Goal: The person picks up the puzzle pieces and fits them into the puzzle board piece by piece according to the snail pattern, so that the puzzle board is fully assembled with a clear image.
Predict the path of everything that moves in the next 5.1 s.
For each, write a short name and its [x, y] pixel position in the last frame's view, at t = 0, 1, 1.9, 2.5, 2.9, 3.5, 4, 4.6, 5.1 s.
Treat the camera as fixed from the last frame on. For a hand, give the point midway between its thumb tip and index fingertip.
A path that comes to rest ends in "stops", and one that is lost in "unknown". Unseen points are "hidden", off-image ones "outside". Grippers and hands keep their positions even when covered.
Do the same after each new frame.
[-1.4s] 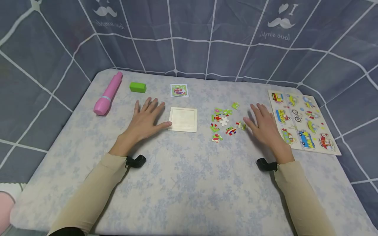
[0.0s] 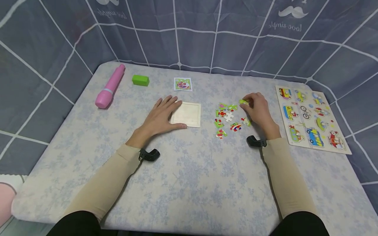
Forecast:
green corner puzzle piece: [243, 102] [228, 98] [194, 108] stops
green and white puzzle piece with red tab: [246, 121] [246, 121] [246, 121] [246, 121] [246, 121] [246, 121] [246, 121] [248, 120] [237, 113]
right hand: [241, 102] [228, 95] [193, 107] [193, 107] [191, 106] [236, 103] [245, 120] [247, 121] [238, 112]

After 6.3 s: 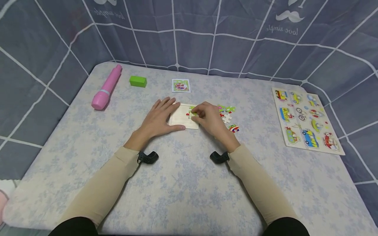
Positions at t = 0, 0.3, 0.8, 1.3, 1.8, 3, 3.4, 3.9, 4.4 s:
green and pink corner puzzle piece: [222, 108] [222, 108] [222, 108] [222, 108] [222, 108] [221, 100] [198, 102] [178, 106] [177, 108]
right hand: [190, 115] [189, 117] [189, 116] [191, 115] [223, 109] [215, 99] [193, 100] [175, 104] [176, 107]

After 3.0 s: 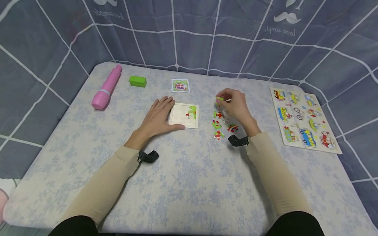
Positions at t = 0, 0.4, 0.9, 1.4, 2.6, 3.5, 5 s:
green and pink corner puzzle piece: [220, 100] [197, 101] [177, 106] stops
green corner puzzle piece with red spot: [217, 124] [217, 124] [217, 124] [217, 124] [217, 124] [217, 124] [196, 119]
right hand: [214, 99] [192, 100] [175, 104] [176, 107] [228, 106] [228, 122] [196, 116]

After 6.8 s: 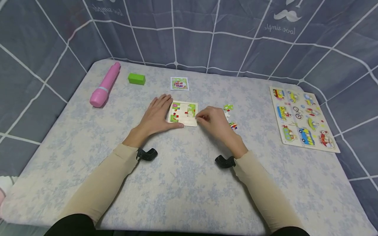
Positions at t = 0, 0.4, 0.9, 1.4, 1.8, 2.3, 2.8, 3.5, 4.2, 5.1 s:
red, white and green corner puzzle piece: [218, 133] [218, 133] [218, 133] [218, 132] [215, 127] [193, 120] stops
right hand: [194, 118] [215, 127] [216, 134] [217, 131] [213, 124] [193, 116] [191, 116] [186, 119] [188, 119] [226, 104]

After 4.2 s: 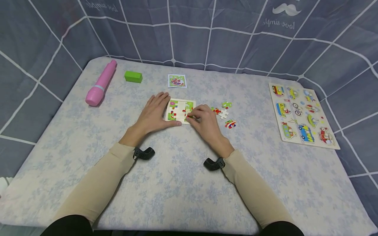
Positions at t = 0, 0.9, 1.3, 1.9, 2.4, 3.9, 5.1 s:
light green edge puzzle piece: [227, 105] [229, 103] [227, 104] [226, 102] [196, 103] [184, 104] [179, 105]
right hand: [185, 117] [224, 102] [225, 104] [221, 101] [192, 101] [182, 102] [175, 105]

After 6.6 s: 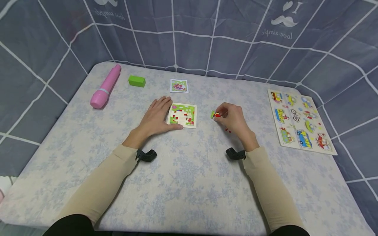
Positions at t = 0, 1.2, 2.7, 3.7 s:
red and green edge puzzle piece: [216, 115] [175, 113] stops
right hand: [214, 116] [174, 109] [171, 113] [172, 117]

